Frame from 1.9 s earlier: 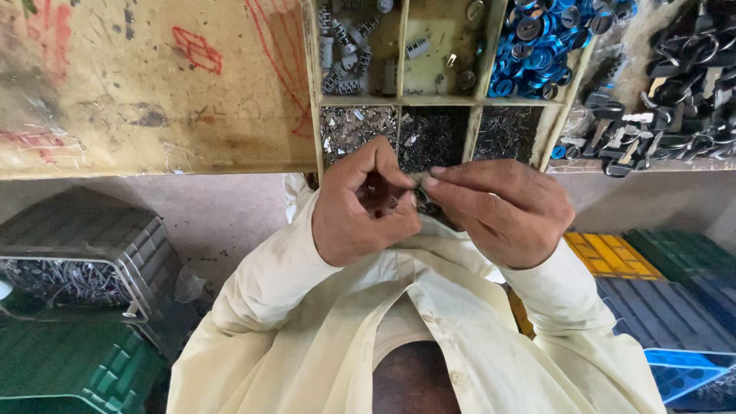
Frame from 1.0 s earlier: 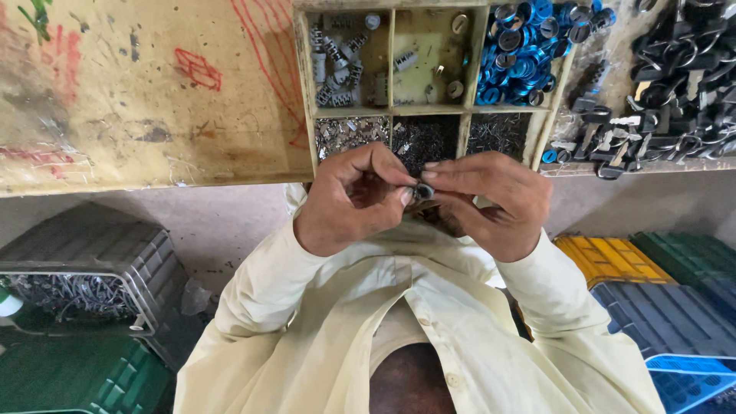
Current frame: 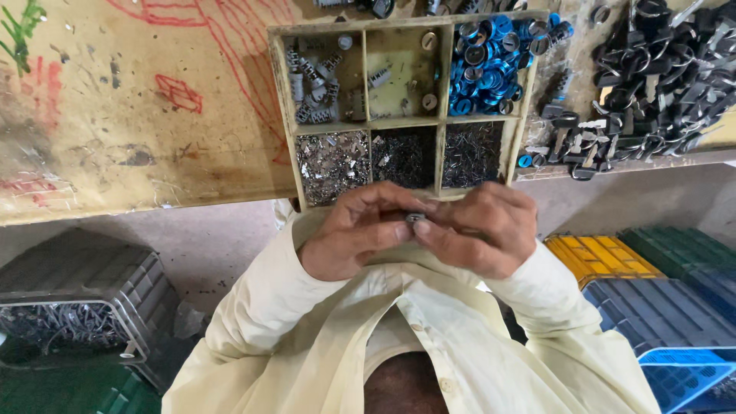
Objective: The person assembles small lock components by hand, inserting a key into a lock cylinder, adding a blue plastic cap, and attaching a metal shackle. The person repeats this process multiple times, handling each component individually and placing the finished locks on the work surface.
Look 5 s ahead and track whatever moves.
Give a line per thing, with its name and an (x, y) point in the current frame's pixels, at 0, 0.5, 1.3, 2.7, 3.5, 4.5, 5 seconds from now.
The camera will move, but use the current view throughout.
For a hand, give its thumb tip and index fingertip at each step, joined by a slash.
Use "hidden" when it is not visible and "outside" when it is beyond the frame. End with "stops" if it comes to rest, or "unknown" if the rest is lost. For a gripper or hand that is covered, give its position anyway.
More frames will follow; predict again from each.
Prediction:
grey lock cylinder: (414, 219) (410, 197) (420, 193) (402, 218) hidden hidden hidden
black keys on a ring with a capped cylinder: (555, 106) (555, 106) (555, 106) (395, 182) hidden hidden hidden
small metal shutter plate: hidden hidden hidden hidden hidden (315, 230) (402, 195)
left hand: (402, 230)/(421, 206) (408, 222)/(417, 197) (410, 210)/(417, 176) (389, 221)/(391, 203) (335, 201)/(324, 188) (328, 221)/(324, 200) (392, 198)/(396, 185)
right hand: (415, 226)/(427, 225) (485, 107)/(493, 102) (443, 204)/(445, 191) (413, 221)/(427, 204) (413, 179)/(415, 170) (426, 181)/(430, 174) (439, 188)/(438, 180)

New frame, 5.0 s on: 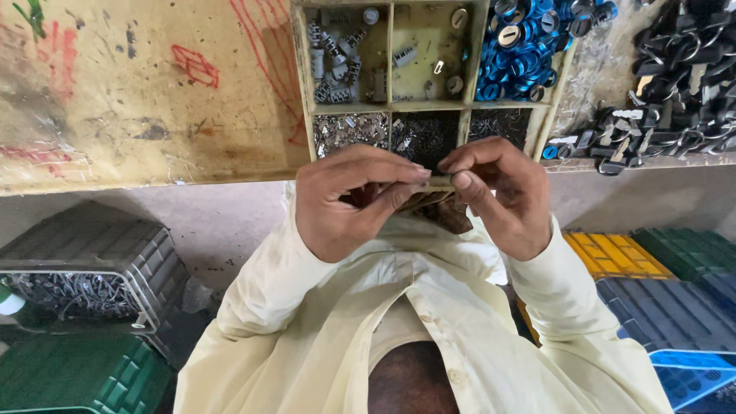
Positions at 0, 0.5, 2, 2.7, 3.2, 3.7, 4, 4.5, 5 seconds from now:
grey lock cylinder: hidden hidden hidden hidden hidden hidden (371, 125) (421, 201) (407, 189)
small metal shutter plate: (423, 182) (441, 188) (459, 206) (456, 183) (411, 198) (359, 189) (347, 178) (407, 197) hidden
left hand: (412, 184)/(418, 170) (424, 197)/(438, 173) (445, 219)/(450, 205) (437, 186)/(455, 189) (411, 211)/(418, 199) (346, 193)/(351, 183) (332, 185)/(328, 171) (403, 209)/(392, 198) (408, 200)/(385, 183)
right hand: (461, 175)/(460, 167) (458, 193)/(459, 183) (507, 162)/(516, 155) (462, 192)/(486, 192) (429, 203)/(445, 198) (349, 59)/(327, 45) (377, 134)/(378, 105) (427, 201)/(437, 185) (425, 192)/(425, 186)

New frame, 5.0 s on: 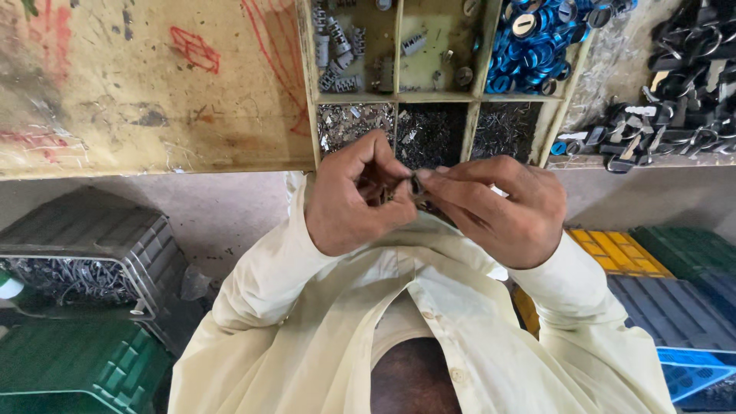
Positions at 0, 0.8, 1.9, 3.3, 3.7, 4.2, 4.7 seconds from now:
grey lock cylinder: (416, 184) (444, 187) hidden (439, 220) (616, 59) stops
blue lock cap: hidden hidden (470, 239) hidden hidden (619, 76) (619, 76)
black keys on a ring: hidden hidden hidden (472, 225) (533, 176) (624, 103) (624, 103)
left hand: (417, 195)/(394, 177) (434, 217)/(445, 189) (453, 260)/(465, 231) (446, 242)/(456, 184) (370, 166)/(368, 157) (367, 172)/(363, 160) (362, 214)/(359, 196)
right hand: (434, 187)/(436, 181) (535, 78)/(555, 74) (472, 239)/(464, 216) (473, 236)/(479, 216) (624, 107)/(627, 96) (440, 162)/(441, 154) (452, 165)/(453, 154)

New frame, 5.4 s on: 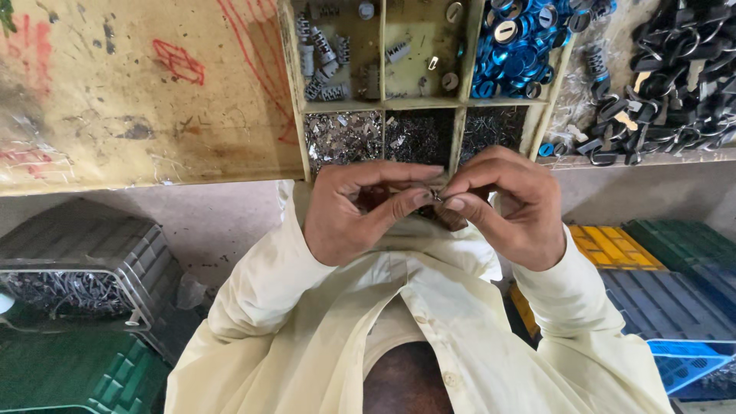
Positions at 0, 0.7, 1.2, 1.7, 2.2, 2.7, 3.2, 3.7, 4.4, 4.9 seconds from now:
grey lock cylinder: hidden hidden hidden hidden hidden hidden (328, 58) (416, 198) (444, 185) (434, 187)
small metal shutter plate: (435, 195) (430, 201) (455, 190) (441, 182) (390, 200) (321, 193) (331, 167) (400, 196) hidden hidden
left hand: (422, 197)/(433, 179) (418, 212)/(427, 199) (444, 193)/(459, 193) (427, 188)/(440, 180) (375, 216)/(375, 200) (321, 194)/(338, 184) (322, 173)/(317, 158) (395, 206)/(381, 199) (430, 201)/(433, 171) (424, 218)/(435, 188)
right hand: (454, 200)/(453, 192) (481, 153)/(484, 148) (462, 199)/(483, 192) (449, 193)/(463, 185) (414, 209)/(398, 203) (336, 204)/(334, 188) (342, 72)/(354, 48) (427, 200)/(438, 178) (434, 188)/(456, 167) (520, 83)/(546, 64)

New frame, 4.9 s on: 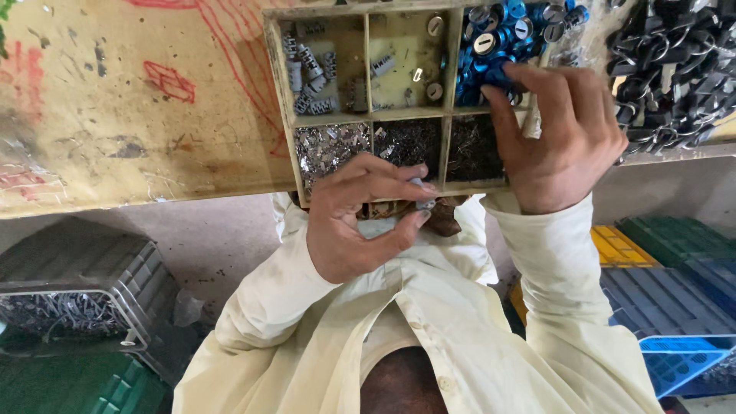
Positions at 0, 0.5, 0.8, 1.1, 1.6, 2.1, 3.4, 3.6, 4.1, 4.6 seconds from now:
grey lock cylinder: (569, 65) (569, 65) (569, 65) (569, 65) (422, 191) (377, 185) hidden hidden hidden hidden
blue lock cap: (575, 80) (575, 80) (575, 80) (575, 80) (444, 191) (383, 196) hidden hidden hidden hidden
black keys on a ring: (582, 105) (582, 105) (582, 105) (546, 136) (481, 192) (400, 225) hidden hidden hidden hidden
blue lock cap: hidden (435, 202) (434, 236) (443, 219) (452, 215) hidden hidden hidden hidden hidden
small metal shutter plate: hidden hidden hidden hidden hidden hidden hidden hidden (344, 194) (393, 183)
left hand: (413, 224)/(421, 194) (415, 214)/(423, 176) (427, 256)/(432, 224) (433, 235)/(440, 203) (437, 224)/(451, 202) (388, 248)/(395, 228) (329, 189)/(327, 176) (335, 187)/(328, 173) (340, 204)/(339, 189) (387, 193)/(387, 171)
right hand: (499, 91)/(520, 73) (450, 207)/(441, 196) (442, 233)/(446, 220) (542, 133)/(568, 126) (507, 201)/(530, 182) (408, 245)/(416, 229) (409, 182)/(410, 166) (407, 181)/(410, 167) (407, 177)/(401, 167) (423, 183)/(419, 170)

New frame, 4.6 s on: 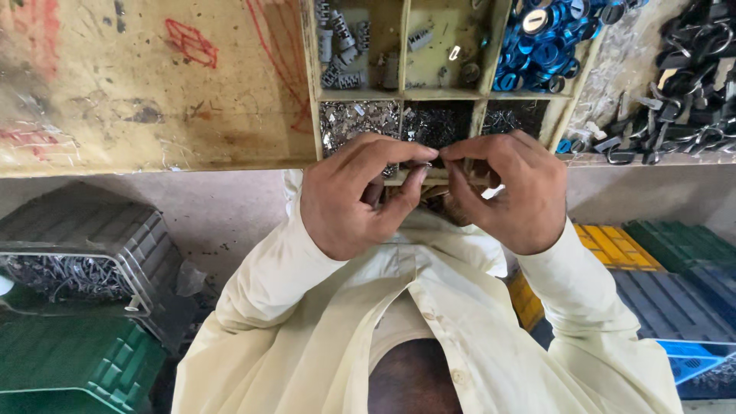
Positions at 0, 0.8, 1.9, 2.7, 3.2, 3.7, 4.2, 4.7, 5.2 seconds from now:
small metal shutter plate: (428, 164) (442, 174) (450, 188) (472, 196) (479, 184) (469, 173) (459, 175) (417, 210) (363, 200)
left hand: (419, 175)/(423, 151) (422, 183)/(427, 163) (435, 203)/(438, 179) (460, 211)/(464, 190) (465, 186)/(478, 181) (449, 177)/(465, 168) (445, 185)/(453, 174) (409, 219)/(412, 208) (359, 210)/(359, 192)
right hand: (453, 168)/(452, 153) (461, 182)/(499, 121) (453, 189)/(491, 142) (540, 151)/(542, 151) (485, 184)/(506, 182) (474, 183)/(489, 180) (464, 187)/(482, 179) (425, 217)/(444, 214) (385, 209)/(376, 190)

